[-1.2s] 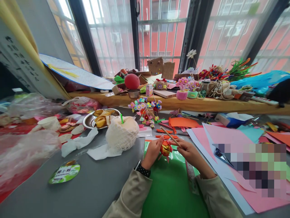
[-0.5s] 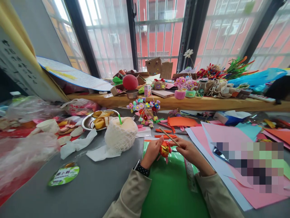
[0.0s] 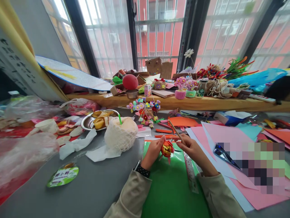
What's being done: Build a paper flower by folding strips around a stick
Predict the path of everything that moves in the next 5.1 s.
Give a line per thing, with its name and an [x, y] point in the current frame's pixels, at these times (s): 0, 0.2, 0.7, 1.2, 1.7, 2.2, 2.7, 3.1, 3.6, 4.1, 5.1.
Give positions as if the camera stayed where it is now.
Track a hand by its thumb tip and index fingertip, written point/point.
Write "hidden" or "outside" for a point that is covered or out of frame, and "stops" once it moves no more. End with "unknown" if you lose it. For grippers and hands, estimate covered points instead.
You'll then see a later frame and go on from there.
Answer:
red and yellow paper flower: [167, 149] [167, 149] [169, 134] [164, 134] [164, 136] [166, 136] [169, 138] [167, 136] [170, 139] stops
thin wooden stick: [177, 133] [174, 134] [183, 127] [166, 135] [171, 134] [176, 142] [178, 138] [175, 142] [175, 142] [173, 143] [172, 139]
left hand: [165, 136]/[163, 148] [166, 137]/[164, 149] [164, 134]/[164, 133] [168, 140]/[163, 131] [168, 140]/[163, 133] [169, 141]/[164, 132] [168, 140]/[165, 132] [171, 143]/[163, 129] [173, 146]/[168, 134] [174, 149]/[169, 137] [175, 147]/[171, 138]
right hand: [177, 143]/[171, 138] [175, 142]/[173, 140] [178, 137]/[182, 142] [174, 140]/[172, 143] [177, 138]/[176, 140] [176, 141]/[176, 143] [178, 139]/[178, 140] [173, 142]/[173, 143] [173, 143]/[171, 142] [173, 142]/[173, 147] [175, 140]/[173, 144]

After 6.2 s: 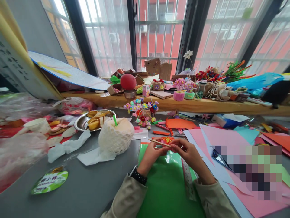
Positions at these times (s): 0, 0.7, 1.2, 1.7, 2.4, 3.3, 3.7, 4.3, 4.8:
left hand: [170, 148]/[164, 139] [170, 148]/[164, 135] [169, 148]/[163, 136] [168, 147]/[162, 137] [168, 147]/[163, 137] [167, 146]/[164, 147] stops
right hand: [171, 145]/[170, 145] [171, 147]/[171, 148] [171, 148]/[170, 148] [172, 145]/[169, 147] [170, 145]/[171, 148] [167, 147]/[168, 151] stops

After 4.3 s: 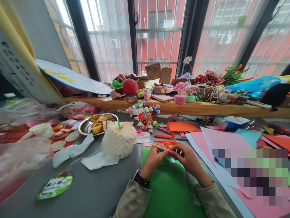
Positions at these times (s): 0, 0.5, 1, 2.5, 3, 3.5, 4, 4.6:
left hand: [169, 149]/[167, 151] [169, 150]/[167, 151] [172, 153]/[169, 153] [172, 151]/[166, 142] [171, 150]/[166, 137] [171, 150]/[165, 138] [172, 153]/[167, 138] [173, 154]/[171, 140]
right hand: [169, 151]/[171, 154] [170, 150]/[172, 154] [170, 151]/[174, 156] [173, 149]/[173, 153] [171, 149]/[172, 152] [171, 148]/[172, 151] [170, 151]/[173, 153] [172, 153]/[178, 151]

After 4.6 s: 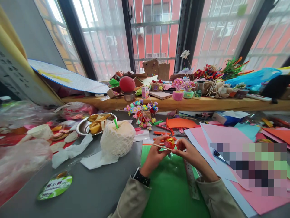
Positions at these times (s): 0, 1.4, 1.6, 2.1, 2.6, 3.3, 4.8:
red and yellow paper flower: [169, 144] [168, 140] [168, 141] [170, 144] [171, 146] [170, 145] [160, 143]
thin wooden stick: [170, 150] [174, 143] [178, 140] [177, 142] [178, 142] [179, 149] [177, 146]
left hand: [172, 151]/[170, 137] [170, 149]/[165, 135] [170, 150]/[164, 135] [171, 154]/[167, 135] [172, 157]/[168, 141] [171, 155]/[167, 141] [167, 145]/[160, 134]
right hand: [171, 150]/[177, 148] [172, 147]/[177, 140] [173, 150]/[175, 136] [173, 152]/[172, 134] [173, 152]/[171, 140] [174, 148]/[171, 139] [176, 141]/[174, 141]

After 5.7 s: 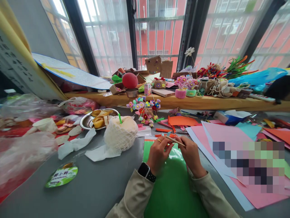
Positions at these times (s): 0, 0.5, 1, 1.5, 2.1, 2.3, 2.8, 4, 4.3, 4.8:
red and yellow paper flower: [163, 140] [164, 140] [173, 146] [175, 158] [171, 159] [172, 159] [172, 159] [173, 146] stops
thin wooden stick: [174, 140] [173, 143] [177, 142] [180, 140] [181, 141] [179, 140] [174, 142] [178, 139] stops
left hand: [173, 146]/[174, 142] [172, 145]/[173, 144] [169, 142]/[170, 142] [175, 149]/[174, 149] [173, 148]/[171, 146] [173, 149]/[170, 147] [173, 148]/[171, 148] [174, 148]/[168, 132] stops
right hand: [176, 138]/[177, 146] [174, 140]/[174, 145] [176, 142]/[172, 138] [175, 150]/[177, 149] [174, 147]/[174, 149] [173, 148]/[175, 150] [174, 148]/[174, 149] [178, 141]/[176, 140] [177, 142]/[173, 140] [177, 142]/[174, 141]

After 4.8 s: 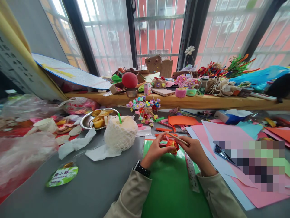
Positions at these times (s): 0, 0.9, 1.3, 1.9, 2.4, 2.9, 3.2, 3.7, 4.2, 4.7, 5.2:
red and yellow paper flower: [172, 146] [171, 145] [170, 142] [169, 139] [167, 138] [166, 137] [166, 138] [170, 139] [172, 139] [171, 137] [167, 136]
thin wooden stick: [179, 139] [183, 133] [188, 132] [182, 132] [183, 134] [184, 135] [183, 139] [182, 144] [175, 141] [182, 140] [181, 124]
left hand: [174, 149]/[169, 132] [172, 144]/[167, 133] [173, 145]/[168, 130] [174, 149]/[169, 132] [174, 146]/[168, 131] [172, 143]/[167, 130] [173, 144]/[167, 129] [174, 147]/[166, 130] [174, 146]/[169, 133] [174, 146]/[167, 129] [171, 143]/[165, 130]
right hand: [177, 141]/[174, 141] [179, 139]/[175, 142] [178, 139]/[176, 139] [179, 138]/[173, 134] [181, 142]/[171, 135] [181, 141]/[172, 132] [180, 143]/[169, 135] [180, 139]/[178, 132] [179, 139]/[178, 138] [176, 140]/[178, 141] [184, 138]/[179, 132]

